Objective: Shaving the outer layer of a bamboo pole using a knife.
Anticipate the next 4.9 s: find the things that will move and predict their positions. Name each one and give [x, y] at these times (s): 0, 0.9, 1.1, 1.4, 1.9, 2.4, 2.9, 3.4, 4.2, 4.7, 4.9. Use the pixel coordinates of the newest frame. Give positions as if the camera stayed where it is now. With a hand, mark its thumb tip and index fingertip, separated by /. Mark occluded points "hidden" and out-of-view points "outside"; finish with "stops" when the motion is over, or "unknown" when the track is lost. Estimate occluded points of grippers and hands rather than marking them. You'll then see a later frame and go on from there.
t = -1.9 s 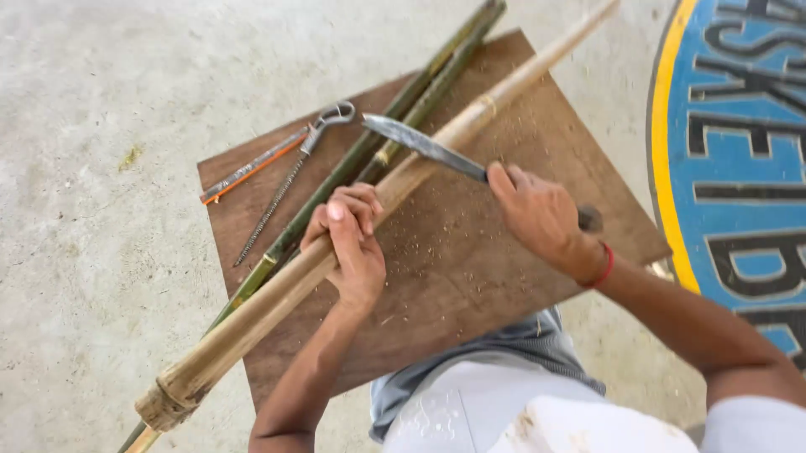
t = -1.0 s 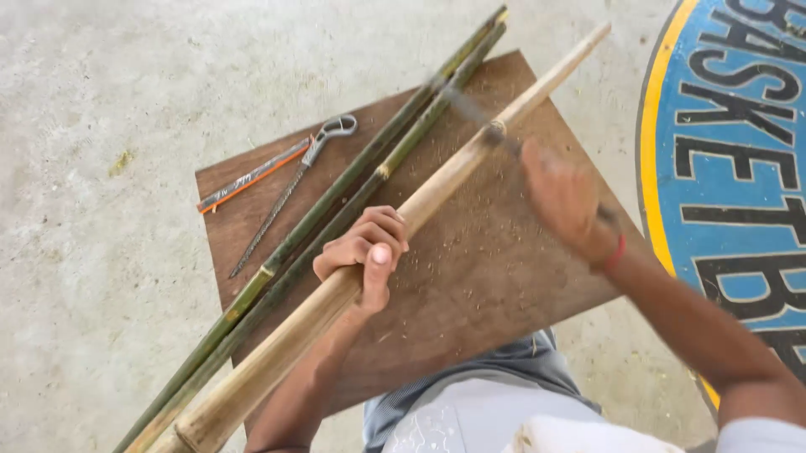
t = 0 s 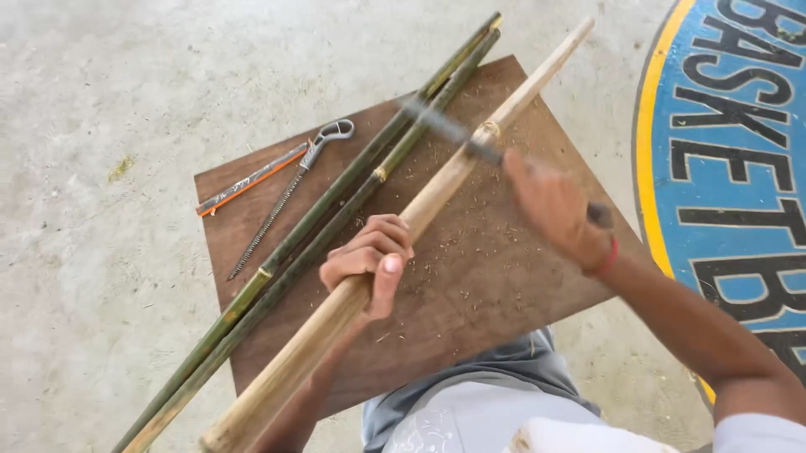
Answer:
pale bamboo pole: [413, 220] [430, 223] [440, 219] [442, 220] [444, 224] [428, 227] [433, 227] [438, 232] [414, 213] [390, 213] [397, 211]
large knife with dark handle: [501, 160] [544, 134] [482, 193] [486, 192] [560, 124] [559, 128] [529, 185] [528, 173] [532, 139] [512, 150] [509, 176]
left hand: [393, 248]/[389, 270] [436, 277]/[403, 291] [442, 282]/[407, 292] [450, 297]/[419, 296] [445, 314]/[407, 314] [430, 295]/[406, 298] [427, 283]/[398, 294] [442, 298]/[409, 306] [398, 251]/[384, 272] [370, 235]/[368, 260] [371, 233]/[371, 257]
right hand: [509, 164]/[515, 156] [531, 166]/[537, 162] [504, 193]/[509, 189] [497, 198]/[504, 191] [545, 144]/[556, 145] [546, 113]/[547, 131] [524, 162]/[530, 182] [518, 145]/[526, 162] [518, 134]/[519, 158] [511, 144]/[513, 166] [514, 147]/[512, 171]

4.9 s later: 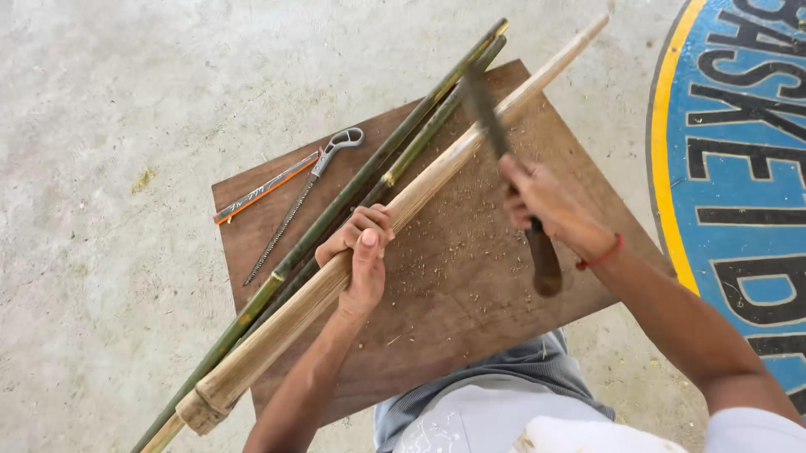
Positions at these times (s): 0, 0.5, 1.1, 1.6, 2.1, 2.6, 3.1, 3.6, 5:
pale bamboo pole: [399, 209] [401, 209] [406, 198] [410, 200] [409, 213] [407, 212] [401, 200] [396, 209] [416, 206]
large knife with dark handle: [513, 174] [526, 143] [480, 166] [516, 137] [485, 177] [545, 134] [499, 146] [554, 131] [493, 150]
left hand: [374, 231]/[375, 254] [378, 224]/[375, 251] [345, 237]/[356, 243] [350, 240]/[361, 250] [368, 268]/[371, 277] [356, 253]/[367, 271] [336, 243]/[346, 252] [316, 284]/[348, 263] [357, 252]/[357, 248]
right hand: [517, 145]/[515, 169] [508, 131]/[511, 155] [499, 170]/[500, 169] [520, 142]/[525, 151] [499, 187]/[502, 177] [536, 132]/[545, 144] [509, 153]/[513, 154] [546, 116]/[547, 141] [491, 154]/[498, 160]

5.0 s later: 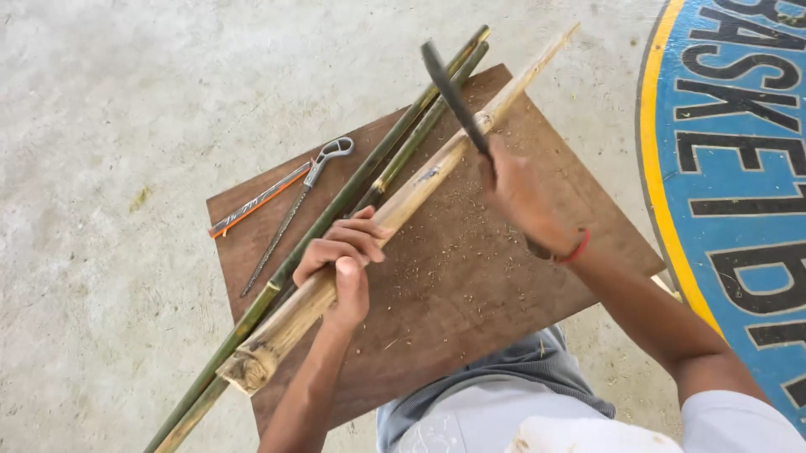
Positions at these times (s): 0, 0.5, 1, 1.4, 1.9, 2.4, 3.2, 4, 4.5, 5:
pale bamboo pole: [403, 205] [395, 208] [401, 206] [386, 206] [391, 192] [385, 208] [386, 207] [391, 196] [393, 208] [400, 209]
large knife with dark handle: [484, 148] [494, 162] [532, 121] [528, 116] [503, 131] [524, 136] [521, 125] [530, 126] [485, 166] [519, 136]
left hand: [346, 252]/[347, 249] [310, 267]/[338, 272] [320, 277]/[343, 287] [297, 274]/[325, 283] [279, 257]/[308, 262] [299, 276]/[319, 265] [293, 271]/[317, 259] [278, 238]/[312, 269] [309, 246]/[331, 280] [327, 266]/[338, 293]
right hand: [481, 152]/[489, 157] [503, 159]/[502, 157] [523, 125]/[524, 124] [521, 124]/[524, 128] [510, 146]/[501, 131] [533, 144]/[532, 127] [517, 138]/[525, 133] [514, 156]/[514, 142] [501, 165]/[499, 151] [520, 149]/[517, 144]

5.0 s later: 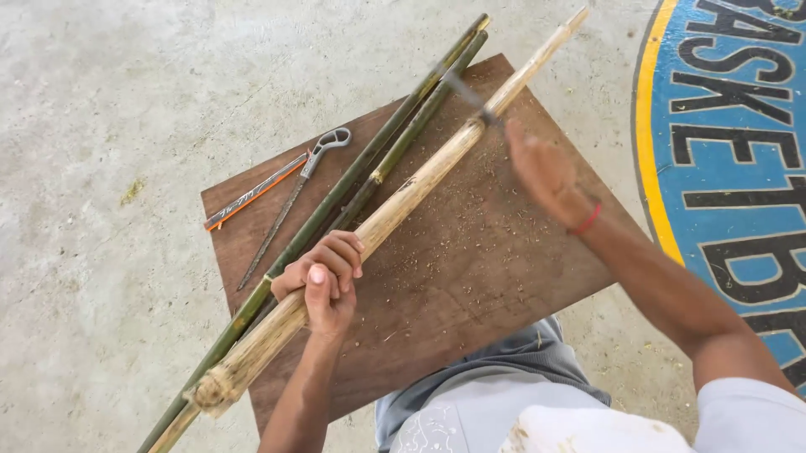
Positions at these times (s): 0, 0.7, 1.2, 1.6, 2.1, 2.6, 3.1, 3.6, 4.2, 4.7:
pale bamboo pole: [395, 209] [403, 214] [403, 216] [411, 219] [416, 210] [417, 218] [427, 223] [441, 216] [401, 177] [392, 184]
large knife with dark handle: [513, 133] [510, 142] [505, 147] [549, 120] [525, 143] [522, 149] [536, 140] [510, 179] [524, 137] [527, 136]
left hand: [321, 267]/[333, 295] [361, 279]/[356, 297] [366, 286]/[362, 303] [371, 295]/[367, 311] [386, 289]/[376, 305] [394, 289]/[381, 303] [417, 301]/[392, 314] [430, 303]/[405, 315] [299, 216]/[312, 232] [273, 233]/[311, 243]
right hand: [514, 147]/[511, 142] [509, 154]/[514, 142] [509, 149]/[509, 141] [542, 123]/[550, 127] [512, 129]/[518, 150] [510, 136]/[514, 154] [516, 120]/[525, 138] [492, 165]/[505, 180] [511, 138]/[511, 142] [516, 135]/[526, 135]

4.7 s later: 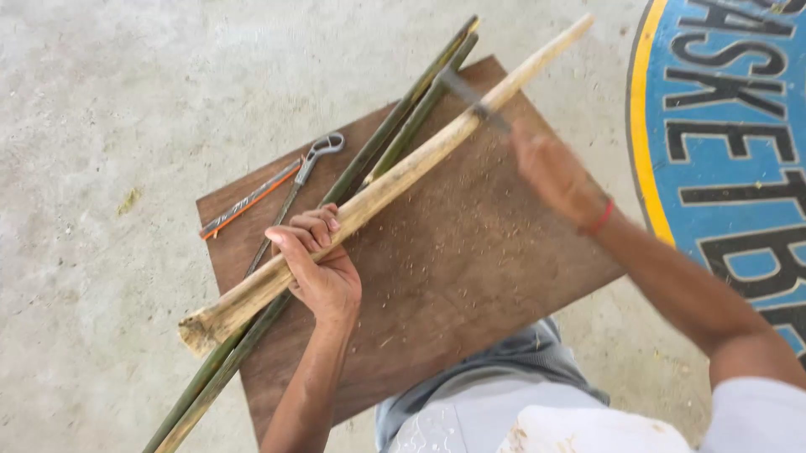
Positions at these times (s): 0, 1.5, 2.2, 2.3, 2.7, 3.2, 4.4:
pale bamboo pole: [388, 187] [386, 207] [394, 197] [395, 199] [391, 212] [390, 190] [379, 196]
large knife with dark handle: [521, 138] [518, 131] [516, 136] [523, 132] [494, 173] [470, 182] [519, 126]
left hand: [270, 238]/[308, 248] [322, 265]/[332, 251] [291, 248]/[321, 272] [300, 252]/[324, 275] [310, 260]/[333, 284] [277, 262]/[302, 269] [258, 260]/[293, 261]
right hand: [510, 137]/[521, 137] [505, 128]/[520, 128] [505, 149]/[509, 146] [514, 131]/[525, 127] [494, 167]/[507, 172] [467, 197]/[477, 191] [512, 123]/[523, 130]

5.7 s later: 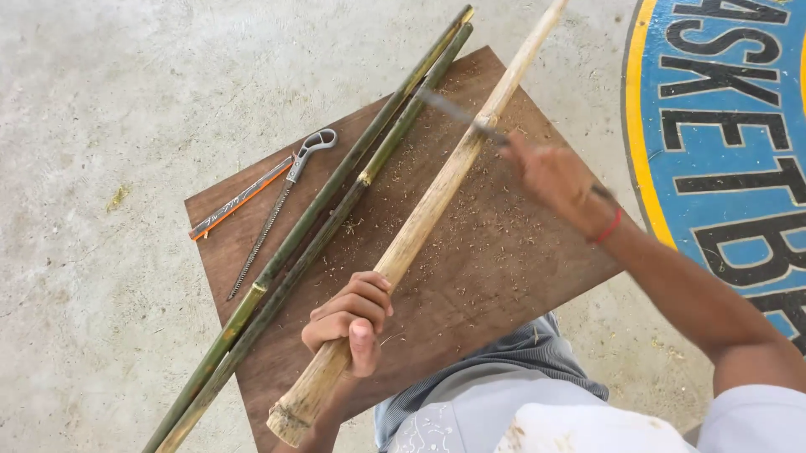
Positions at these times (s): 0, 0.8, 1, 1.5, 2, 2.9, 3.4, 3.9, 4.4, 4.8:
pale bamboo pole: [424, 218] [428, 222] [429, 223] [438, 216] [432, 220] [433, 216] [442, 217] [434, 219] [449, 220] [449, 218]
large knife with dark handle: [515, 145] [510, 156] [534, 132] [518, 152] [508, 151] [567, 116] [557, 129] [539, 147] [542, 161] [543, 145]
left hand: [365, 316]/[372, 330] [393, 308]/[390, 326] [396, 313]/[394, 328] [409, 308]/[402, 324] [395, 317]/[389, 332] [349, 311]/[364, 322] [398, 318]/[393, 330] [390, 310]/[387, 326] [414, 326]/[396, 341] [418, 324]/[397, 340]
right hand: [505, 157]/[516, 157] [498, 167]/[513, 169] [530, 141]/[542, 139] [516, 149]/[534, 158] [510, 159]/[523, 158] [553, 117]/[568, 129] [544, 105]/[545, 124] [528, 142]/[535, 161] [525, 139]/[532, 157] [518, 138]/[524, 155]

